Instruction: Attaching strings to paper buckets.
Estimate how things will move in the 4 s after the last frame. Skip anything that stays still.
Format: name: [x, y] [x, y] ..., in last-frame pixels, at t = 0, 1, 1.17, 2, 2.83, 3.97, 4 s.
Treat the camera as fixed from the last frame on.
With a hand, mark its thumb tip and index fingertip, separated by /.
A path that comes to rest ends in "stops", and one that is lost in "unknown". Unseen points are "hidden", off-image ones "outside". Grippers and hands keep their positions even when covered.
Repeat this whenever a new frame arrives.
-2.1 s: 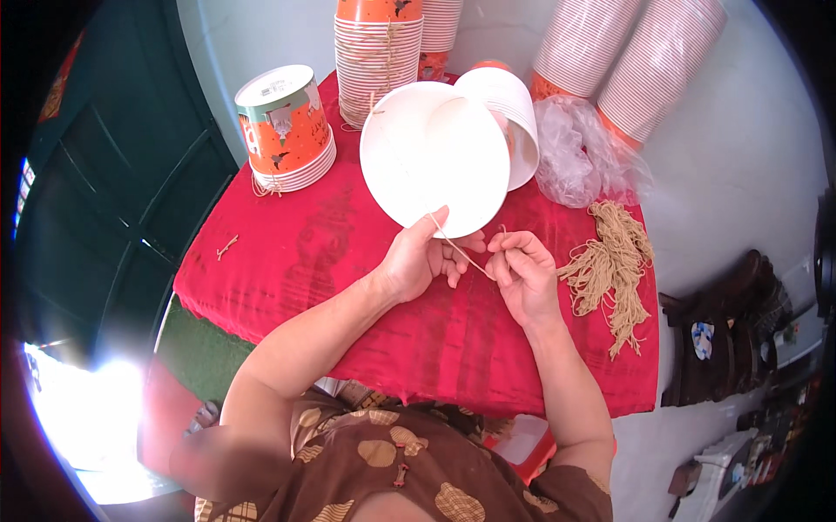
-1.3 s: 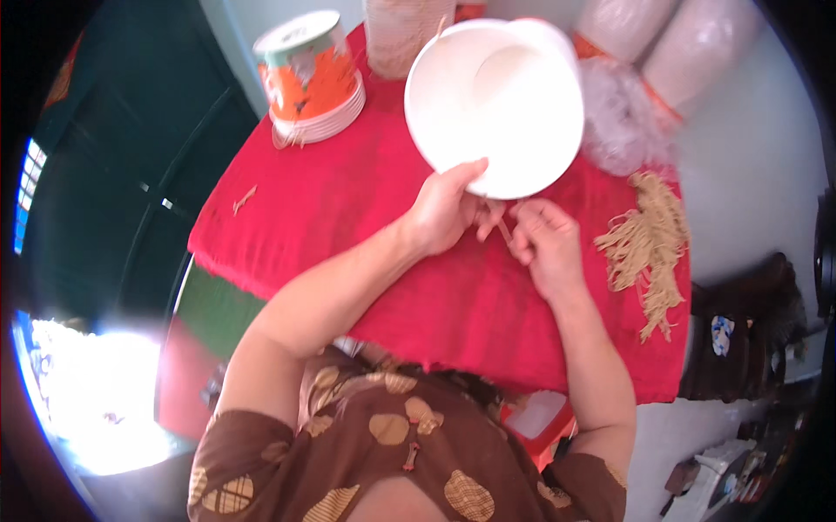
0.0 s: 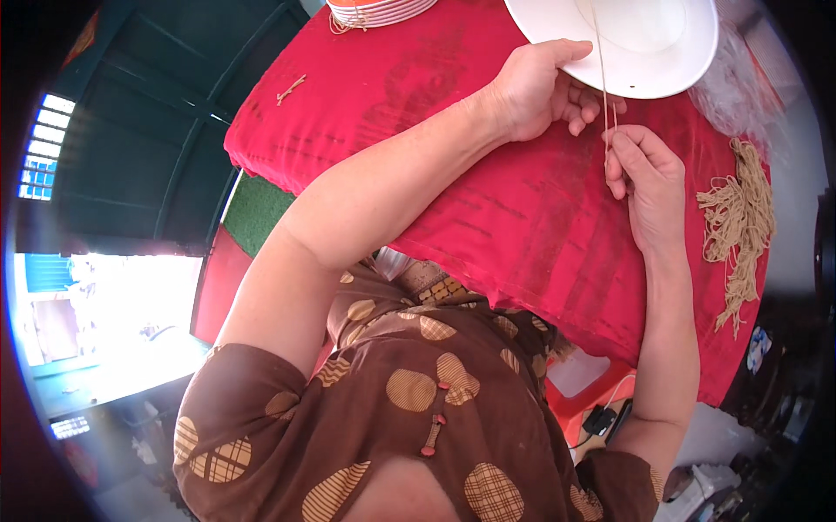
orange and white paper bucket: [617, 29] [623, 40] [616, 35] [599, 23] [604, 20] [619, 15] [620, 16]
tan twine string: [602, 68] [602, 77] [597, 74] [585, 68] [589, 58] [561, 78] [562, 79]
left hand: [582, 42]/[615, 74] [581, 49]/[614, 78] [579, 49]/[611, 80] [569, 57]/[594, 84] [578, 55]/[605, 82] [582, 70]/[602, 154] [582, 71]/[601, 155]
right hand: [618, 135]/[605, 140] [612, 140]/[597, 145] [608, 144]/[594, 149] [603, 146]/[590, 149] [618, 138]/[609, 141] [644, 161]/[651, 167] [645, 162]/[651, 168]

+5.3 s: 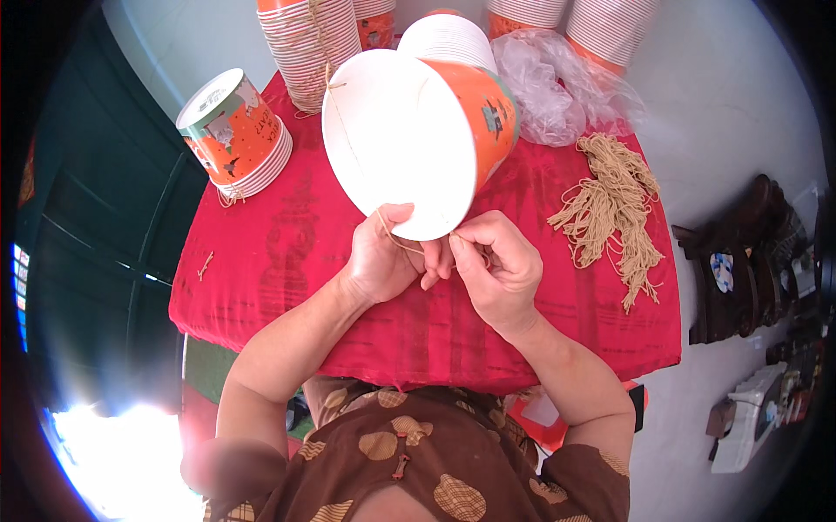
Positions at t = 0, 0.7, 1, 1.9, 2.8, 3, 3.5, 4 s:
orange and white paper bucket: [418, 137] [440, 136] [445, 132] [383, 180] [387, 180] [389, 178] [395, 176] [396, 176]
tan twine string: [383, 219] [419, 214] [451, 236] [414, 237] [417, 241] stops
left hand: [400, 200]/[433, 255] [422, 201]/[444, 221] [465, 265]/[462, 288] [430, 233]/[425, 231] [426, 238]/[418, 243] [428, 239]/[422, 243] [435, 241]/[427, 246] [439, 240]/[433, 250]
right hand: [455, 240]/[457, 243] [474, 208]/[465, 227] [481, 203]/[472, 221] [446, 228]/[443, 234] [450, 257]/[460, 255] [451, 245]/[458, 245] [449, 245]/[457, 245] [454, 264]/[458, 262]

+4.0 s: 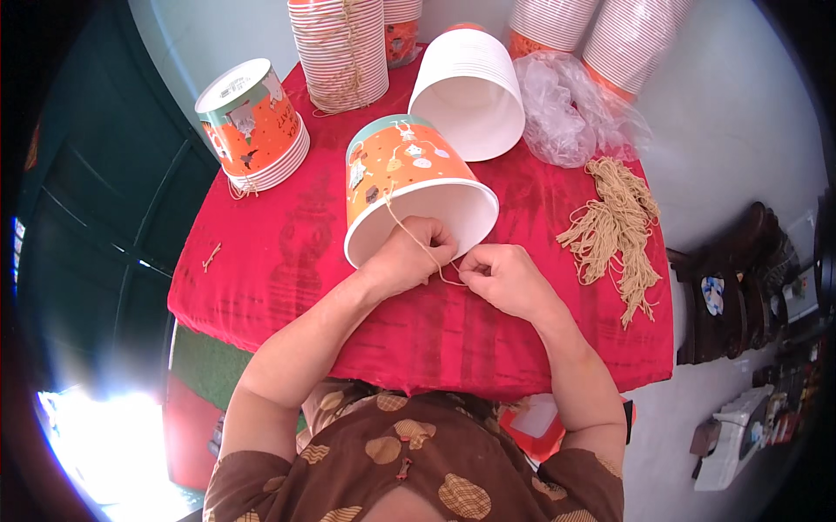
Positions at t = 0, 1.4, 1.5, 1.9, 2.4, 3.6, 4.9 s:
tan twine string: [430, 256] [431, 252] [439, 258] [438, 263] [441, 262] [434, 253] [402, 284]
right hand: [467, 274]/[469, 273] [467, 270]/[467, 268] [460, 288]/[457, 289] [472, 248]/[469, 234] [466, 249]/[465, 245] [450, 276]/[461, 268] [476, 243]/[474, 233]

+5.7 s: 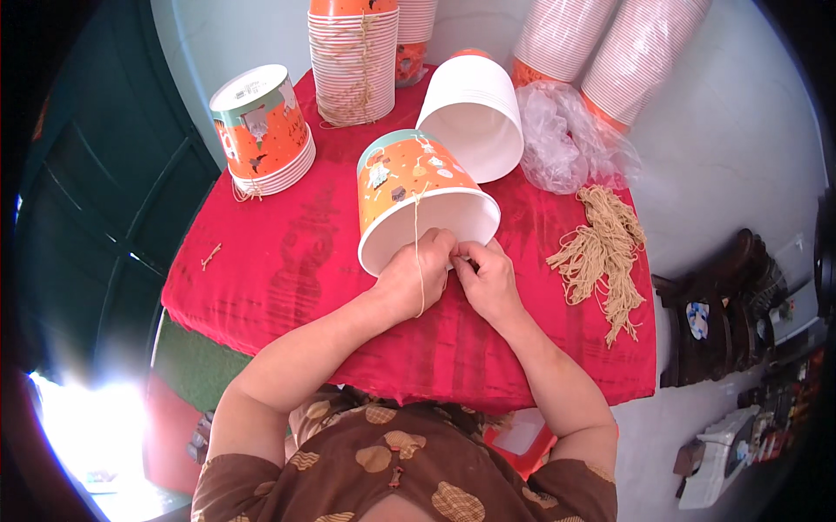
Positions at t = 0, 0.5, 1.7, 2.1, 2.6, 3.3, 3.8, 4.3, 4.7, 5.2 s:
tan twine string: [422, 290] [417, 289] [414, 283] [415, 280] [411, 274] [410, 261] [424, 258] stops
left hand: [441, 261]/[445, 251] [437, 260]/[436, 251] [432, 257]/[433, 254] [429, 253]/[431, 249] [425, 245]/[423, 244] [438, 251]/[431, 262] [443, 252]/[436, 266] [434, 250]/[430, 263] [434, 252]/[428, 263] [431, 261]/[428, 269]
right hand: [458, 262]/[454, 251] [460, 257]/[454, 245] [452, 270]/[456, 264] [450, 276]/[454, 273] [459, 282]/[457, 278] [453, 271]/[452, 266] [454, 272]/[451, 268] [455, 272]/[452, 272] [457, 265]/[451, 253] [449, 266]/[445, 241]

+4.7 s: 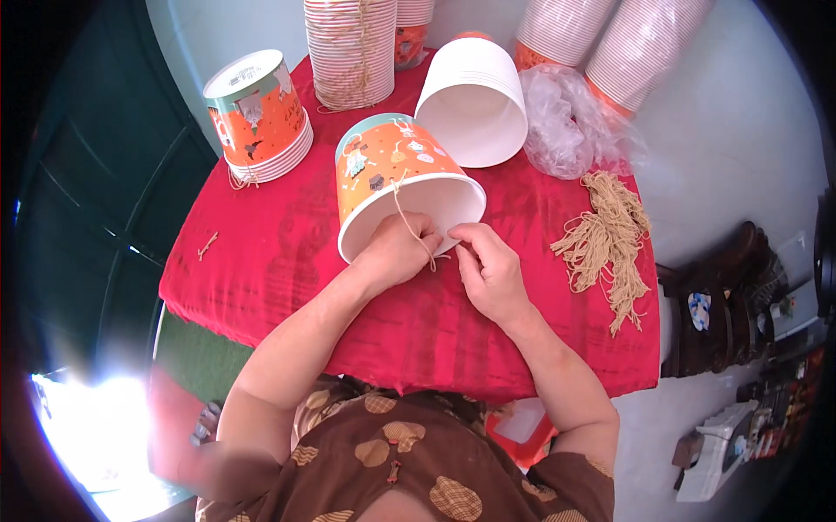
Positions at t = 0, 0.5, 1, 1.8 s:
left hand: [435, 237]/[429, 249] [432, 246]/[429, 254] [434, 241]/[431, 252] [434, 259]/[433, 254]
right hand: [459, 251]/[452, 239] [450, 251]/[446, 226] [461, 264]/[460, 263] [449, 258]/[452, 256]

